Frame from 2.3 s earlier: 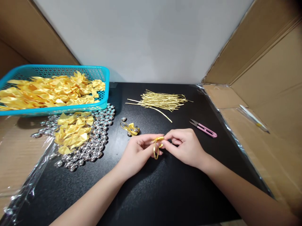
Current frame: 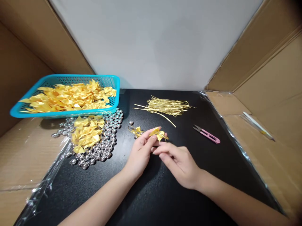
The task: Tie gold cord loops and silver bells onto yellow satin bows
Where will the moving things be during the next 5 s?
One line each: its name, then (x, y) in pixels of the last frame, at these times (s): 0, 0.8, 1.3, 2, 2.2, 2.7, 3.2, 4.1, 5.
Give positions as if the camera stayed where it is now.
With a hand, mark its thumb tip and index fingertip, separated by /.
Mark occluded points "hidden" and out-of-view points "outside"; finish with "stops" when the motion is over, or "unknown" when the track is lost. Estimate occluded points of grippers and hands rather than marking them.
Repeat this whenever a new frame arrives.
yellow satin bow with gold cord loop and bell: (158, 134) (159, 138) (160, 138) (160, 140) (159, 142) (164, 144) (162, 138) (165, 139) (165, 139)
sewing needle with gold thread: (154, 151) (162, 144) (166, 139) (156, 190) (216, 122) (277, 76) (171, 146) stops
left hand: (159, 135)/(161, 129) (161, 137)/(164, 137) (161, 138)/(164, 134) (159, 141)/(155, 142) (156, 142)/(151, 143) (161, 145)/(164, 144) (162, 141)/(157, 141) (164, 144)/(162, 142) (166, 146)/(161, 145)
right hand: (161, 155)/(155, 157) (167, 146)/(162, 150) (171, 142)/(165, 146) (163, 178)/(164, 189) (207, 127)/(208, 132) (258, 76)/(263, 88) (174, 143)/(172, 147) (171, 149)/(171, 156) (171, 147)/(172, 156)

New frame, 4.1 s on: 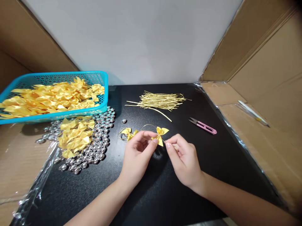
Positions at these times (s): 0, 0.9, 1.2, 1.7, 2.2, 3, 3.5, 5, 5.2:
yellow satin bow with gold cord loop and bell: (159, 135) (160, 135) (159, 136) (158, 136) (159, 136) (157, 135) (158, 136) (163, 142) (163, 141)
sewing needle with gold thread: (164, 142) (165, 141) (164, 141) (164, 142) (165, 143) (163, 142) (164, 142) (184, 145) (183, 143)
left hand: (159, 140)/(157, 138) (161, 142)/(156, 142) (162, 141)/(154, 139) (162, 142)/(155, 141) (161, 142)/(156, 140) (160, 140)/(155, 141) (160, 142)/(154, 143) (162, 144)/(163, 140) (166, 146)/(164, 141)
right hand: (167, 145)/(167, 151) (167, 143)/(168, 151) (166, 144)/(168, 152) (167, 143)/(167, 151) (167, 146)/(166, 150) (166, 146)/(164, 148) (166, 144)/(165, 149) (175, 141)/(193, 155) (171, 142)/(189, 146)

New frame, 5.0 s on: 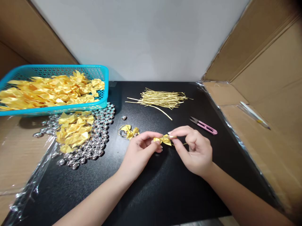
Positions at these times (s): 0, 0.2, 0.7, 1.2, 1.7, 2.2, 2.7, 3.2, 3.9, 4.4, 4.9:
yellow satin bow with gold cord loop and bell: (163, 140) (163, 139) (163, 140) (165, 144) (166, 152) stops
sewing needle with gold thread: (184, 144) (184, 142) (182, 137) (181, 132) (182, 128) (182, 131) (183, 131) (182, 131) (183, 131) (184, 130) (182, 132)
left hand: (162, 142)/(163, 138) (166, 144)/(164, 139) (164, 144)/(164, 144) (161, 146)/(163, 147) (164, 154)/(163, 155) (164, 152)/(162, 154) (162, 155)/(163, 153) (159, 149)/(160, 150) (160, 148)/(162, 151) stops
right hand: (176, 140)/(193, 154) (171, 141)/(190, 146) (169, 139)/(187, 142) (167, 139)/(185, 141) (164, 144)/(181, 139) (165, 146)/(183, 141) (165, 147)/(183, 141) (165, 146)/(183, 141) (164, 146)/(182, 141) (163, 147)/(182, 141) (164, 149)/(183, 144)

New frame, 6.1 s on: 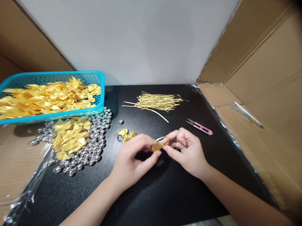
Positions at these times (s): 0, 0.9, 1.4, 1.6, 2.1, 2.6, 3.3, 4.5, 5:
yellow satin bow with gold cord loop and bell: (160, 146) (159, 143) (157, 141) (157, 141) (157, 140) (163, 141) (161, 143) stops
sewing needle with gold thread: (179, 139) (181, 139) (179, 145) (179, 145) (179, 145) (187, 131) (184, 132) (179, 135) (179, 136)
left hand: (159, 153)/(161, 150) (154, 146)/(158, 149) (158, 146)/(159, 149) (156, 145)/(158, 149) (155, 142)/(157, 151) (162, 147)/(157, 145) (157, 146)/(158, 151) (155, 146)/(156, 144) (156, 145)/(156, 146)
right hand: (164, 147)/(184, 148) (167, 142)/(187, 149) (163, 144)/(184, 150) (163, 143)/(182, 147) (164, 146)/(179, 146) (164, 140)/(181, 141) (164, 138)/(179, 142) (164, 141)/(181, 144) (163, 142)/(181, 145)

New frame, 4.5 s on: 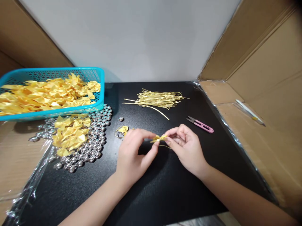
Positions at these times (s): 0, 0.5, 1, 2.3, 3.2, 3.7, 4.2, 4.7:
yellow satin bow with gold cord loop and bell: (159, 139) (159, 140) (161, 141) (159, 139) (156, 143) stops
sewing needle with gold thread: (179, 132) (180, 133) (179, 133) (180, 137) (180, 145) stops
left hand: (155, 143)/(156, 141) (156, 143)/(156, 143) (159, 143)/(160, 145) (157, 145)/(158, 148) (159, 147)/(158, 148) (156, 146)/(154, 149) (156, 146)/(154, 151) (158, 146)/(155, 147)
right hand: (164, 138)/(182, 141) (164, 139)/(182, 142) (163, 140)/(182, 141) (165, 140)/(182, 146) (162, 143)/(181, 149) (161, 146)/(180, 151) (161, 144)/(178, 149) (163, 143)/(179, 149)

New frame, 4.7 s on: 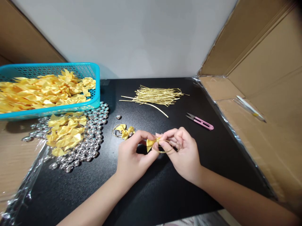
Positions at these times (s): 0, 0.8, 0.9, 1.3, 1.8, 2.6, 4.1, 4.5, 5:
yellow satin bow with gold cord loop and bell: (154, 143) (158, 135) (158, 135) (157, 134) (157, 135) (158, 136) stops
sewing needle with gold thread: (178, 144) (175, 144) (166, 139) (160, 142) (159, 142) stops
left hand: (156, 144)/(153, 145) (158, 136)/(156, 135) (157, 137)/(156, 134) (156, 138)/(153, 138) (156, 138)/(151, 140) (152, 136)/(150, 141) (153, 142)/(148, 149) (152, 143)/(149, 149) (149, 137)/(147, 141)
right hand: (161, 141)/(178, 147) (182, 135)/(182, 151) (170, 137)/(175, 154) (163, 144)/(164, 153) (163, 144)/(163, 152) (162, 144)/(161, 152) (160, 147)/(157, 154) (159, 145)/(157, 153) (159, 144)/(157, 152)

